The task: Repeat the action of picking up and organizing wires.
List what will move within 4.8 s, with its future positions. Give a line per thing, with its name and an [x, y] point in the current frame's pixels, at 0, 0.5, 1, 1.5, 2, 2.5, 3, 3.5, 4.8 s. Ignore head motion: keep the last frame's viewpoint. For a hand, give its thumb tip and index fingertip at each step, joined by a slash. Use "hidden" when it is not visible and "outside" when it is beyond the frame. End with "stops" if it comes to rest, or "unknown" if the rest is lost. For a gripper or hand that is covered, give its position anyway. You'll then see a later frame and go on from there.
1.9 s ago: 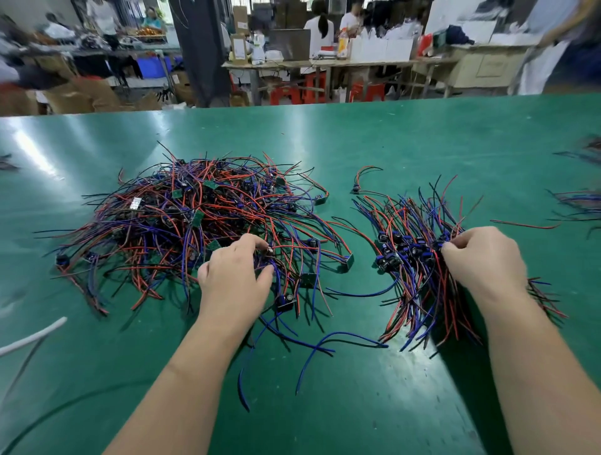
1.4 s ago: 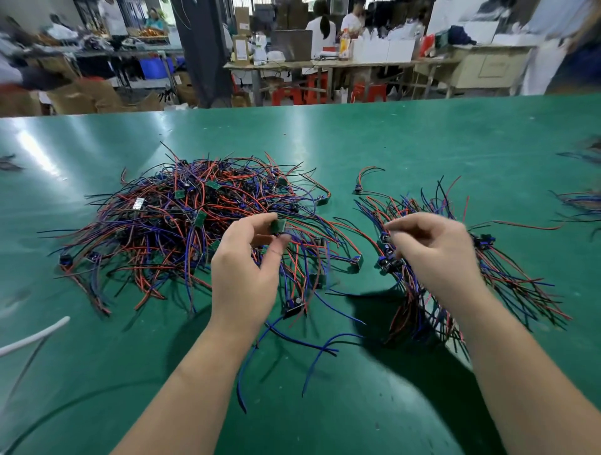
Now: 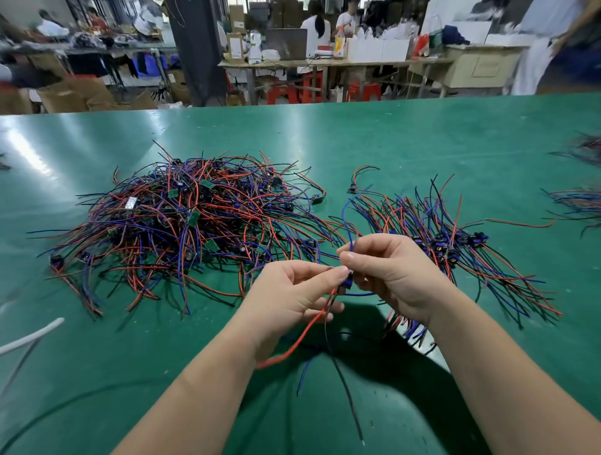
small circuit module with colored wires: [346, 280] [344, 309] [348, 315] [346, 332] [325, 335] [322, 250] [364, 257] [347, 292] [471, 228]
left hand: [349, 277]/[347, 281] [352, 299]/[345, 303] [358, 304]/[350, 309] [362, 321]/[351, 320] [351, 321]/[363, 323] [339, 257]/[321, 248] [330, 273]/[358, 259] [361, 301]/[359, 296] [285, 268]/[267, 226]
right hand: [342, 261]/[340, 260] [346, 252]/[352, 251] [366, 233]/[387, 240] [383, 221]/[406, 240] [390, 230]/[404, 246] [335, 290]/[324, 277] [366, 235]/[358, 232] [375, 223]/[373, 238] [465, 228]/[469, 225]

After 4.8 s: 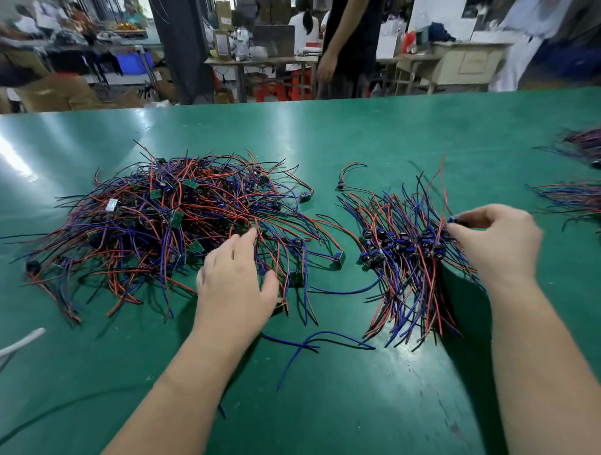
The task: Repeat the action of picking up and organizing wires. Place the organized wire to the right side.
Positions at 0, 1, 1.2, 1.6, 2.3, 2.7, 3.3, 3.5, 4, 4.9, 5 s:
small circuit module with colored wires: [297, 279] [297, 279] [304, 271] [311, 263] [360, 222] [430, 193] [307, 259] [287, 279] [295, 285] [305, 281] [309, 280]
left hand: [269, 268]/[250, 226] [252, 247]/[267, 232] [255, 248]/[266, 233] [319, 280]/[314, 255] [299, 276]/[303, 259] [277, 251]/[282, 258] [294, 234]/[295, 229] [294, 241]/[300, 247] [289, 254]/[291, 244] [322, 285]/[309, 279] [326, 287]/[315, 279]
right hand: [449, 223]/[453, 220] [320, 269]/[304, 252] [310, 283]/[301, 250] [312, 273]/[304, 249] [368, 211]/[373, 194] [435, 182]/[434, 167] [314, 248]/[312, 248] [294, 279]/[298, 273] [303, 281]/[296, 270] [300, 263]/[299, 280] [302, 263]/[300, 277]

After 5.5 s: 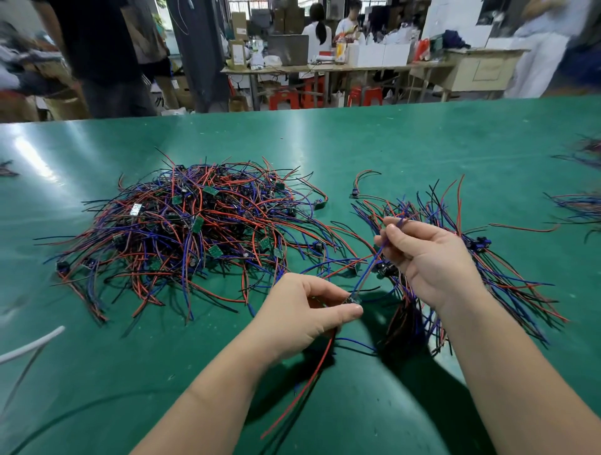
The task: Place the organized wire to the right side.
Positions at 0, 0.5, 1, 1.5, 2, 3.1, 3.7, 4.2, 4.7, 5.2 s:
small circuit module with colored wires: [352, 300] [354, 306] [317, 257] [345, 274] [355, 298] [460, 252] [466, 259] stops
small circuit module with colored wires: [353, 268] [353, 268] [353, 268] [353, 268] [353, 268] [353, 268] [364, 270] [380, 226] [352, 265] [338, 282]
left hand: [362, 310]/[353, 305] [364, 314]/[376, 300] [339, 265]/[311, 259] [343, 266]/[338, 266] [368, 305]/[353, 297] [332, 284]/[329, 287] [333, 299]/[331, 272] [287, 259]/[298, 243] [332, 255]/[348, 276] [339, 281]/[342, 283]
right hand: [386, 229]/[383, 227] [402, 211]/[403, 214] [338, 267]/[326, 258] [347, 258]/[338, 253] [415, 214]/[406, 215] [459, 248]/[452, 245] [353, 269]/[352, 254] [383, 213]/[378, 215] [351, 251]/[340, 241] [336, 271]/[333, 264]

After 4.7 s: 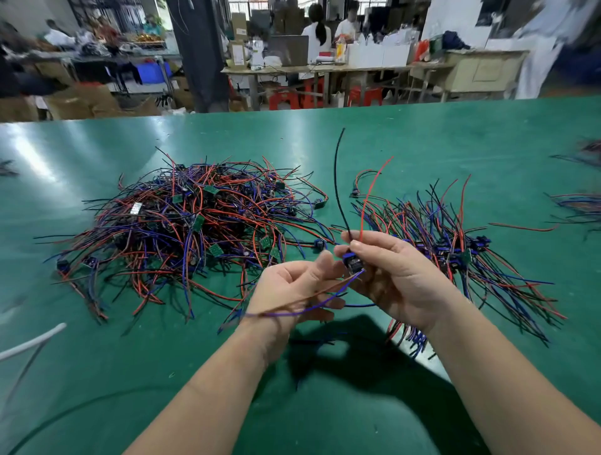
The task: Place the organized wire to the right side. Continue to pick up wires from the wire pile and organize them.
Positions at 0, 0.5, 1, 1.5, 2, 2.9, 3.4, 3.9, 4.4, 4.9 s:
small circuit module with colored wires: [353, 263] [339, 280] [350, 302] [355, 289] [324, 245] [352, 284] [355, 336] [323, 282] [319, 270] [462, 202]
left hand: [333, 253]/[349, 275] [340, 279]/[343, 282] [357, 307]/[355, 311] [357, 290]/[370, 285] [318, 249]/[320, 245] [346, 268]/[352, 286] [372, 326]/[361, 335] [327, 270]/[321, 275] [314, 258]/[315, 264] [314, 278]/[321, 266]
right hand: [352, 250]/[341, 240] [336, 270]/[334, 262] [355, 255]/[361, 255] [416, 228]/[410, 224] [323, 273]/[322, 246] [343, 254]/[335, 261] [381, 227]/[376, 233] [356, 231]/[367, 227] [331, 252]/[344, 221] [453, 202]/[457, 183]

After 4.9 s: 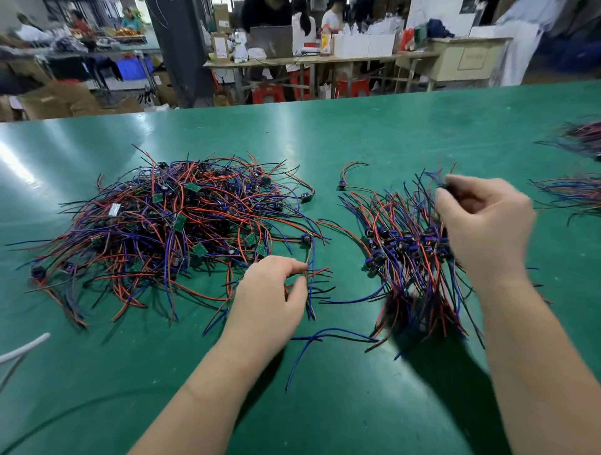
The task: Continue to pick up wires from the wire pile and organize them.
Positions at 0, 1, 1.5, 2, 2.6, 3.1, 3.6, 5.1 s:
small circuit module with colored wires: [445, 190] [467, 237] hidden hidden hidden hidden hidden hidden
small circuit module with colored wires: hidden [278, 318] [292, 297] [328, 244] [339, 240] [327, 280] [302, 251] [314, 313]
left hand: [300, 274]/[307, 262] [282, 245]/[283, 237] [270, 234]/[271, 225] [267, 231]/[274, 223] [292, 245]/[306, 241] [328, 273]/[329, 272] [301, 245]/[308, 246] [324, 307]/[318, 299]
right hand: [438, 191]/[441, 171] [471, 246]/[464, 237] [285, 309]/[282, 290] [333, 238]/[323, 232] [351, 226]/[356, 212] [337, 225]/[322, 232] [323, 251]/[307, 253] [384, 198]/[381, 207]

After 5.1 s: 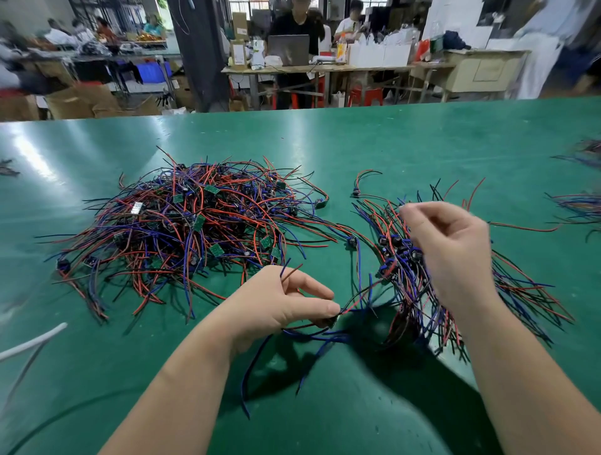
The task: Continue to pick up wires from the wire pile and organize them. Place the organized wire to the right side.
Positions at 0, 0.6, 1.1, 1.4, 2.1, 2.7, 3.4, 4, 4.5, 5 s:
small circuit module with colored wires: [329, 317] [333, 327] [369, 242] [393, 228] [363, 341] [345, 253] [455, 259] hidden hidden hidden
small circuit module with colored wires: [351, 243] [351, 243] [351, 243] [351, 243] [351, 243] [351, 243] [351, 243] [351, 243] [341, 281] [324, 261]
left hand: [339, 311]/[333, 303] [318, 255]/[316, 244] [353, 271]/[360, 257] [353, 264]/[368, 268] [382, 344]/[371, 359] [322, 255]/[344, 272] [309, 291]/[301, 272] [300, 269]/[296, 283] [284, 232]/[311, 244] [340, 268]/[346, 281]
right hand: [402, 207]/[398, 215] [322, 290]/[315, 300] [376, 229]/[374, 225] [395, 214]/[390, 216] [398, 221]/[392, 226] [337, 259]/[335, 243] [450, 254]/[456, 256] [346, 281]/[344, 279] [330, 286]/[312, 267] [344, 244]/[329, 247]

